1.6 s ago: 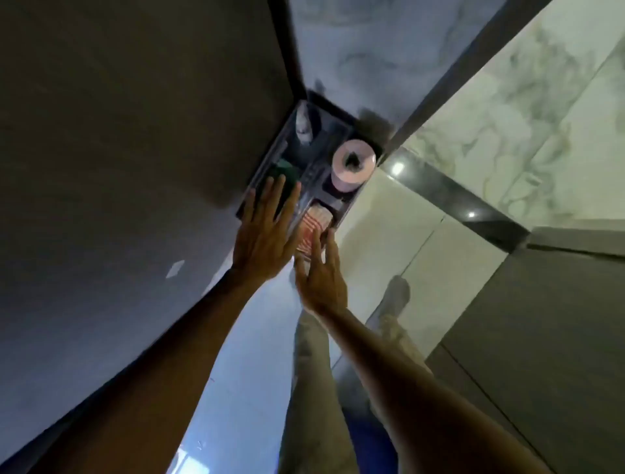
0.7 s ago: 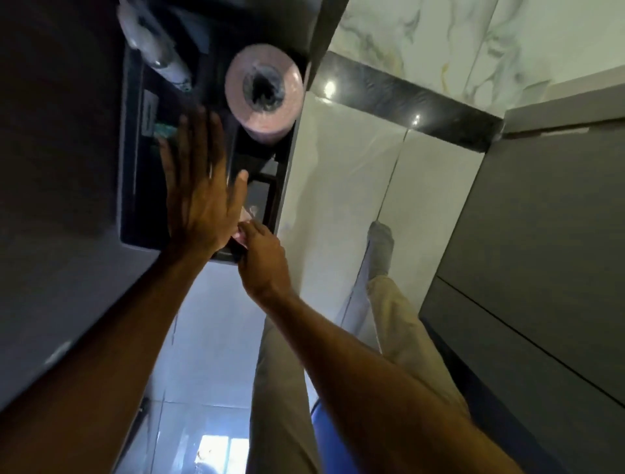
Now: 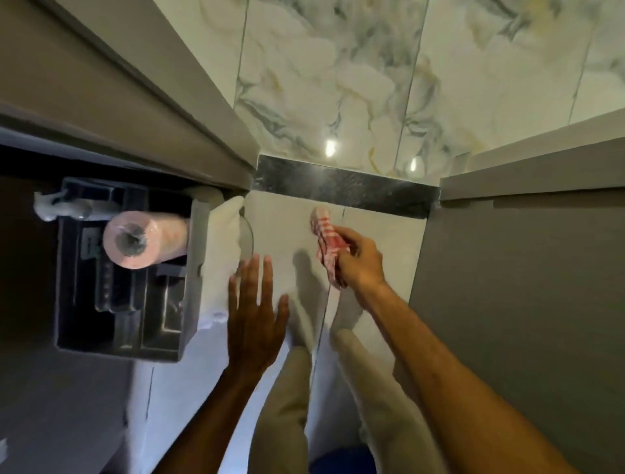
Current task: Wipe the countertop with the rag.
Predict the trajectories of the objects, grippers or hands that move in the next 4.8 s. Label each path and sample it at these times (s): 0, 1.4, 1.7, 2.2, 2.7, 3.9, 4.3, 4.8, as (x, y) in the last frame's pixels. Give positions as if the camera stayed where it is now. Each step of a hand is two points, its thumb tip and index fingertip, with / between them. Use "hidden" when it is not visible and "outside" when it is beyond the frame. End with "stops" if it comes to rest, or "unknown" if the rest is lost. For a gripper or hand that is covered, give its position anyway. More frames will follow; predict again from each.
red and white striped rag: (330, 246) (306, 173) (286, 194) (271, 196) (270, 190) (272, 172) (307, 176) (362, 196)
left hand: (288, 288)/(268, 257) (289, 220)/(279, 205) (289, 222)/(272, 207) (276, 224)/(263, 213) (273, 225)/(261, 213) (278, 222)/(263, 210) (278, 224)/(265, 210) (306, 225)/(301, 206)
right hand: (328, 232)/(329, 223) (299, 171)/(309, 154) (286, 205)/(282, 187) (271, 209)/(266, 191) (273, 203)/(265, 186) (266, 178)/(268, 158) (304, 186)/(306, 166) (352, 203)/(367, 187)

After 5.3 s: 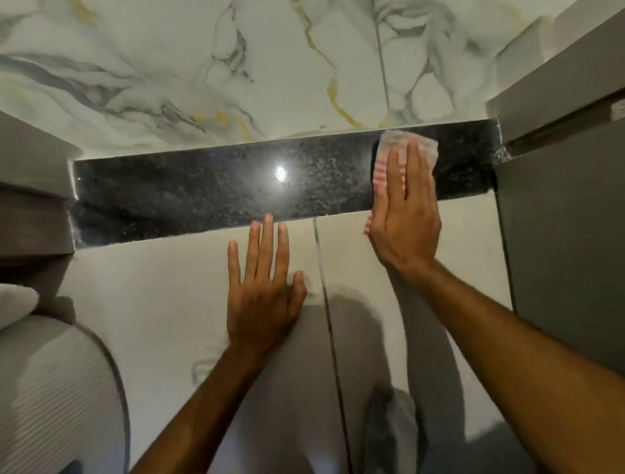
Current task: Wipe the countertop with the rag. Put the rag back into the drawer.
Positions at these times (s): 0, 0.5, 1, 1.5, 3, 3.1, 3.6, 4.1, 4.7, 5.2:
red and white striped rag: (401, 173) (449, 165) (452, 189) (376, 208) (126, 248) (186, 244) (176, 250) (173, 238) (223, 272) (37, 455)
left hand: (294, 269)/(274, 226) (313, 263)/(292, 220) (314, 262)/(293, 219) (256, 275)/(231, 236) (175, 330)/(140, 302) (174, 330)/(139, 302) (180, 326)/(140, 301) (184, 318)/(144, 292) (190, 326)/(163, 291) unknown
right hand: (382, 189)/(402, 145) (424, 188)/(451, 139) (425, 199)/(463, 169) (370, 233)/(367, 190) (142, 283)/(105, 245) (209, 277)/(176, 241) (188, 281)/(160, 240) (174, 272)/(156, 225) (223, 312)/(223, 264) unknown

